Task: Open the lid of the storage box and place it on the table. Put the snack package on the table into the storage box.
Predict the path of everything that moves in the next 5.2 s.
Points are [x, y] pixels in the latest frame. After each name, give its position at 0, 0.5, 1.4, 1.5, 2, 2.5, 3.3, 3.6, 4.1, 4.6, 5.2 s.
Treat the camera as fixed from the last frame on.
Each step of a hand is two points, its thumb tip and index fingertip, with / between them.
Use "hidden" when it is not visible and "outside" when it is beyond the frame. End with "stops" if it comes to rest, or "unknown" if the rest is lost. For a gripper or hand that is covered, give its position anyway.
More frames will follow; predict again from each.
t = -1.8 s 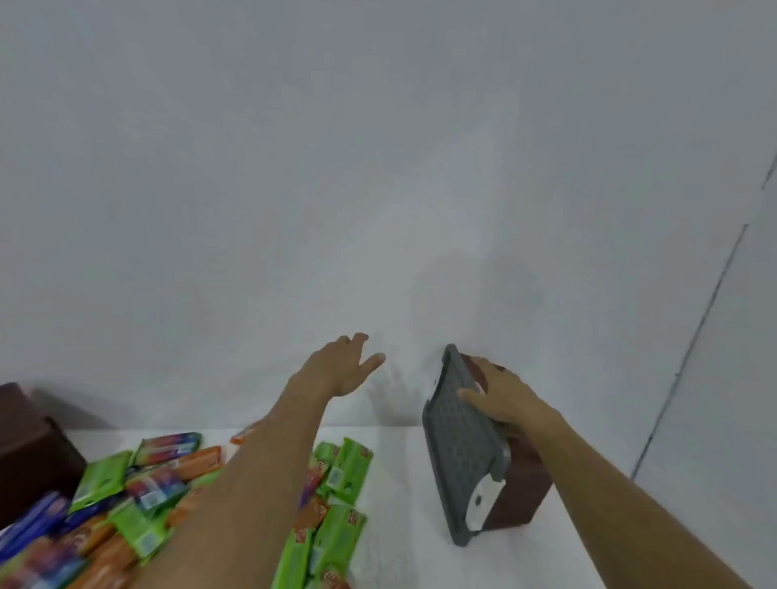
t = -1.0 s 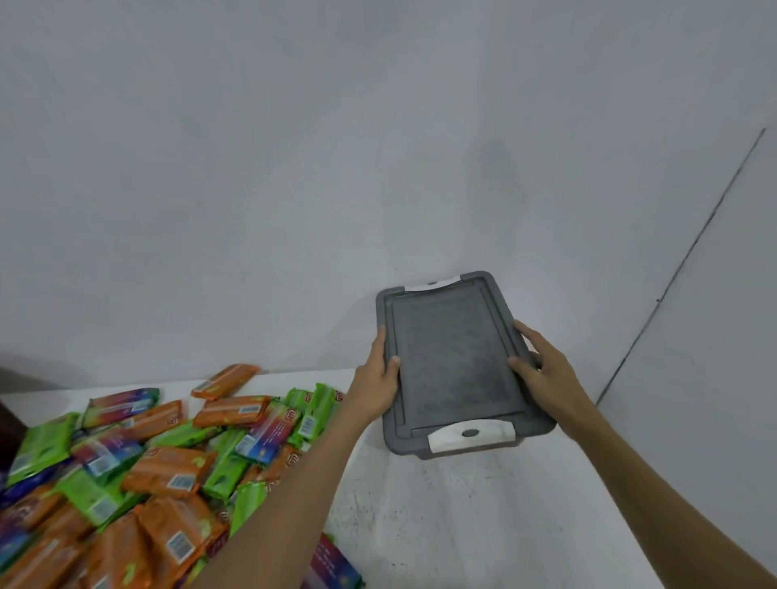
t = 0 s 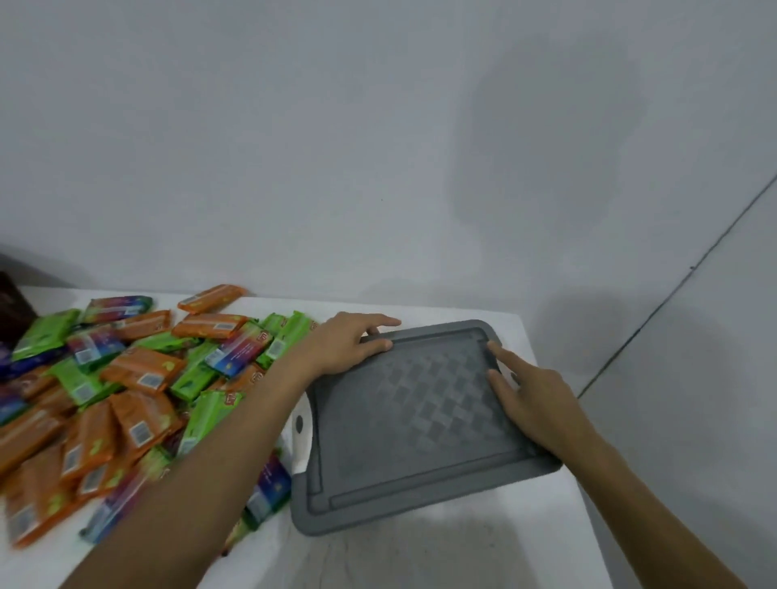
gray plastic box lid: [419, 419] [419, 423] [417, 424] [419, 423] [435, 321] [429, 246] [423, 268] stops
brown storage box with white latches: [419, 435] [419, 442] [417, 439] [417, 439] [416, 438] [416, 438] [416, 438] [419, 434] [395, 473] stops
left hand: [390, 339]/[400, 320] [328, 396]/[317, 350] [302, 392]/[300, 380] [315, 401]/[309, 383] [249, 320]/[290, 324] [333, 262]/[328, 237] [349, 287]/[346, 272] [335, 358]/[334, 328] [296, 422]/[294, 369] [221, 411]/[222, 385] [245, 408]/[212, 379]
right hand: [490, 368]/[488, 338] [511, 403]/[512, 368] [521, 416]/[520, 404] [519, 419]/[521, 403] [602, 349]/[570, 330] [518, 271]/[522, 223] [487, 294]/[490, 272] [496, 356]/[495, 337] [476, 437]/[493, 385] [388, 386]/[391, 347] [286, 374]/[280, 340]

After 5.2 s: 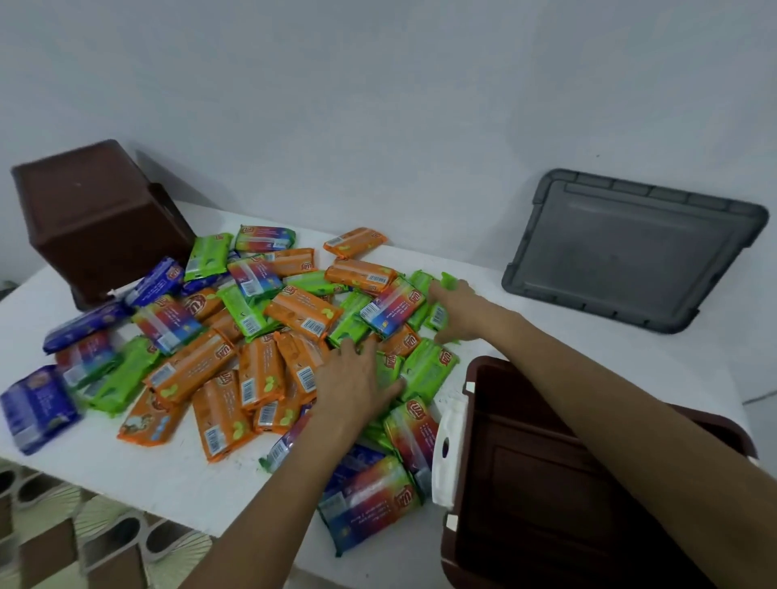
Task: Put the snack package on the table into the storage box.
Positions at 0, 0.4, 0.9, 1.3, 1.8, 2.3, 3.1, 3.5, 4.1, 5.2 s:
green snack package: [439, 305] [467, 291] [620, 423] [532, 445] [509, 443] stops
green snack package: [382, 374] [383, 357] [482, 358] [500, 371] [506, 371] [605, 447] [583, 462] [578, 466] stops
rainbow snack package: [392, 306] [392, 306] [392, 306] [392, 306] [392, 306] [392, 306] [392, 306] [392, 306] [383, 310] [574, 440]
orange snack package: [303, 312] [303, 312] [303, 312] [303, 312] [303, 312] [303, 312] [303, 312] [303, 312] [308, 314] [490, 384]
left hand: [406, 375]/[368, 335] [407, 370]/[382, 317] [472, 375]/[463, 318] [486, 394]/[475, 339] [499, 395]/[485, 336] [537, 421]/[534, 370] [492, 405]/[498, 376] [345, 353]/[345, 326] [278, 319]/[306, 291] [464, 371]/[472, 349]
right hand: [439, 342]/[431, 303] [479, 289]/[469, 270] [654, 426]/[644, 386] [550, 446]/[540, 425] [566, 435]/[556, 408] [662, 476]/[654, 430] [607, 457]/[604, 430] [441, 335]/[433, 301] [388, 331]/[369, 301] [608, 457]/[599, 409]

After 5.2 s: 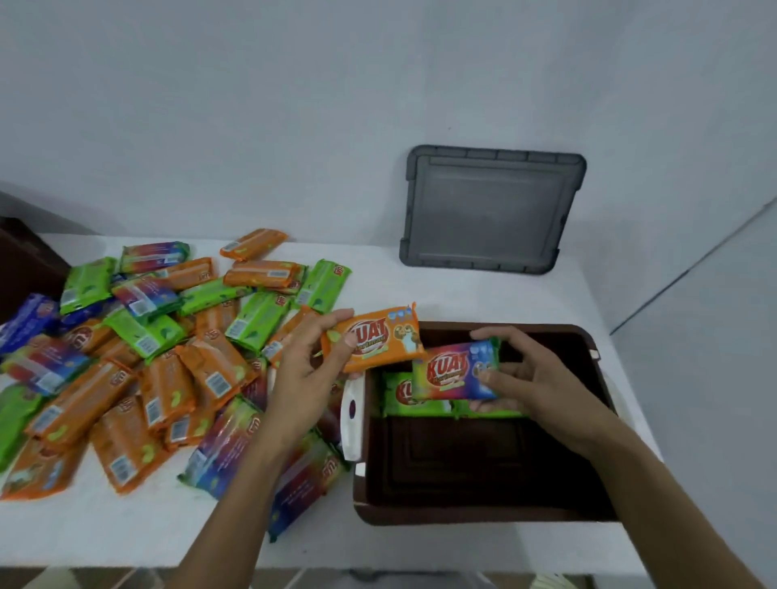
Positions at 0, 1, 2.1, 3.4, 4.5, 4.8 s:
rainbow snack package: [455, 370] [421, 395] [421, 395] hidden hidden hidden
orange snack package: [374, 339] [433, 350] hidden [483, 403] stops
rainbow snack package: [303, 482] [303, 482] [303, 482] [317, 429] [422, 392] [420, 390]
rainbow snack package: [223, 447] [223, 447] [223, 447] [181, 405] [377, 379] [426, 364]
left hand: [350, 333]/[356, 313] [406, 348]/[415, 315] [297, 402]/[304, 373] [197, 420]/[199, 364] [360, 397]/[351, 341] [409, 384]/[394, 324]
right hand: [478, 376]/[471, 339] [469, 353]/[460, 319] [425, 386]/[417, 353] [303, 429]/[297, 413] [444, 366]/[434, 345] [461, 372]/[448, 341]

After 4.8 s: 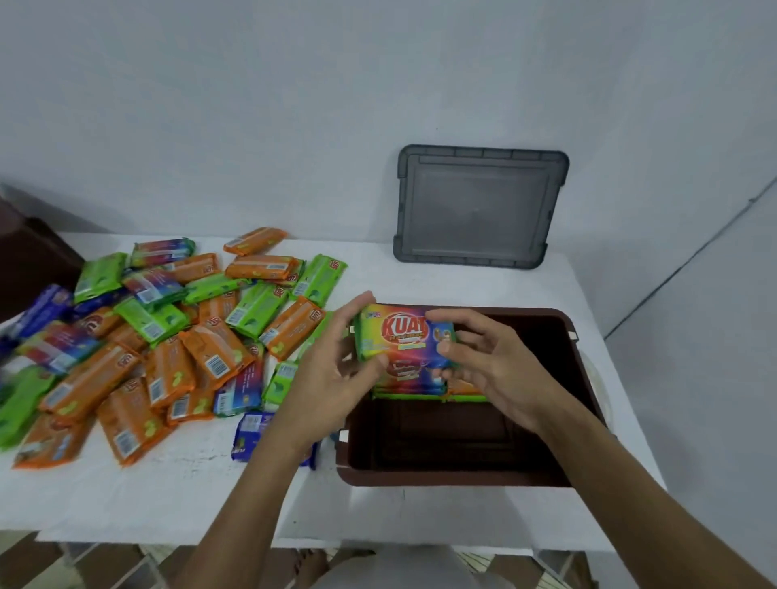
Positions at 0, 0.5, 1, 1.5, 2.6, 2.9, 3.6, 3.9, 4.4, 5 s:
rainbow snack package: [404, 335] [482, 368] [477, 369] [473, 370] [473, 370] [473, 370] [473, 370] [473, 370] hidden hidden
orange snack package: [291, 327] [291, 327] [291, 327] [285, 329] [298, 301] [395, 311] [405, 361] stops
orange snack package: [216, 351] [216, 351] [216, 351] [213, 352] [199, 311] [262, 302] [358, 326] [412, 331] [485, 357] [492, 361]
left hand: [388, 353]/[376, 299] [363, 358]/[365, 331] [306, 365]/[313, 335] [209, 378]/[204, 319] [180, 303]/[195, 283] [250, 324]/[249, 279] [345, 349]/[335, 302] [395, 344]/[391, 295] [363, 352]/[368, 332] [264, 336]/[259, 315]
right hand: [437, 344]/[426, 317] [504, 362]/[498, 345] [404, 335]/[405, 303] [270, 349]/[270, 317] [309, 288]/[290, 272] [416, 309]/[400, 278] [430, 343]/[423, 319] [446, 331]/[435, 303] [504, 360]/[498, 334] [340, 287]/[330, 263]

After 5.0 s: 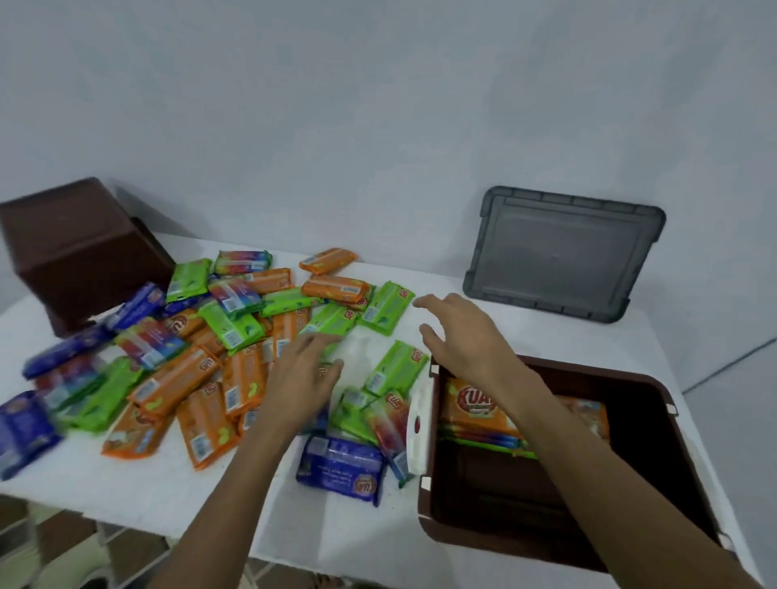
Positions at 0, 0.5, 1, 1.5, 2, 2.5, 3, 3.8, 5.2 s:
green snack package: [387, 307] [385, 302] [409, 284] [515, 367] [484, 397] stops
green snack package: [330, 324] [330, 324] [306, 311] [400, 349] [431, 374] [464, 376] [581, 391] [569, 415] [569, 415]
left hand: [340, 361]/[336, 338] [334, 349]/[302, 314] [325, 322]/[297, 277] [420, 371]/[417, 318] [447, 398]/[451, 344] [476, 412]/[483, 323] [463, 372]/[462, 335] [377, 412]/[390, 385] [168, 412]/[161, 364]
right hand: [424, 323]/[415, 298] [387, 326]/[357, 308] [424, 281]/[413, 263] [545, 367]/[542, 340] [494, 397]/[493, 373] [493, 372]/[488, 347] [622, 398]/[606, 372] [521, 412]/[524, 378] [225, 408]/[209, 387]

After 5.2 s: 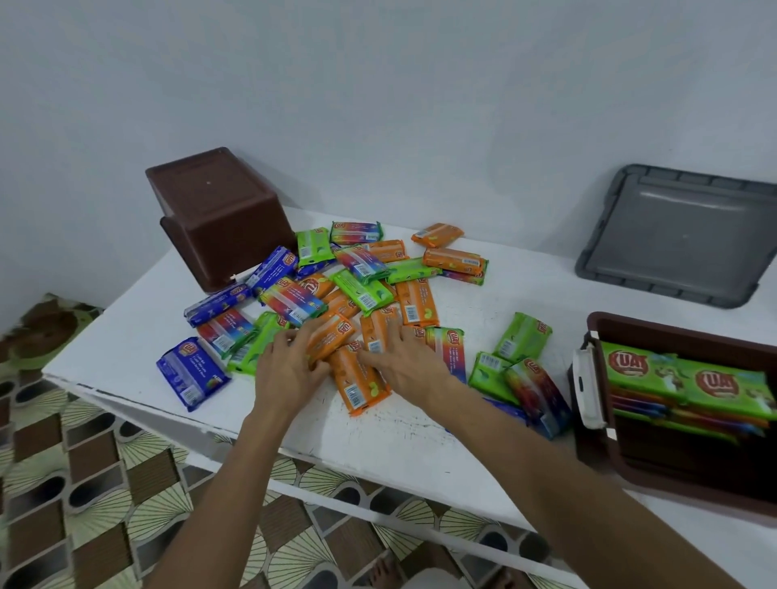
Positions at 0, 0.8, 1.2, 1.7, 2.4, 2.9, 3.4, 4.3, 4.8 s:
orange snack package: [381, 329] [606, 328] [725, 425] [629, 435] stops
orange snack package: [325, 336] [452, 309] [605, 348] [643, 376] [757, 449] [722, 454] stops
orange snack package: [413, 358] [413, 358] [413, 358] [413, 358] [413, 358] [413, 358] [413, 358] [441, 327] [583, 330]
orange snack package: [358, 378] [358, 378] [358, 378] [358, 378] [358, 378] [358, 378] [365, 378] [374, 359] [428, 345]
left hand: [326, 363]/[318, 319] [475, 339]/[428, 252] [628, 385]/[588, 306] [654, 405]/[628, 344] [639, 385]/[627, 341] [618, 385]/[622, 360] [374, 375]/[377, 346] [365, 357]/[364, 348] [408, 334]/[416, 320]
right hand: [377, 363]/[360, 343] [632, 333]/[632, 303] [745, 425]/[727, 399] [658, 442]/[630, 416] outside/[775, 431] [744, 434]/[724, 414] [491, 367]/[476, 334] [447, 327]/[438, 320] [616, 334]/[602, 309]

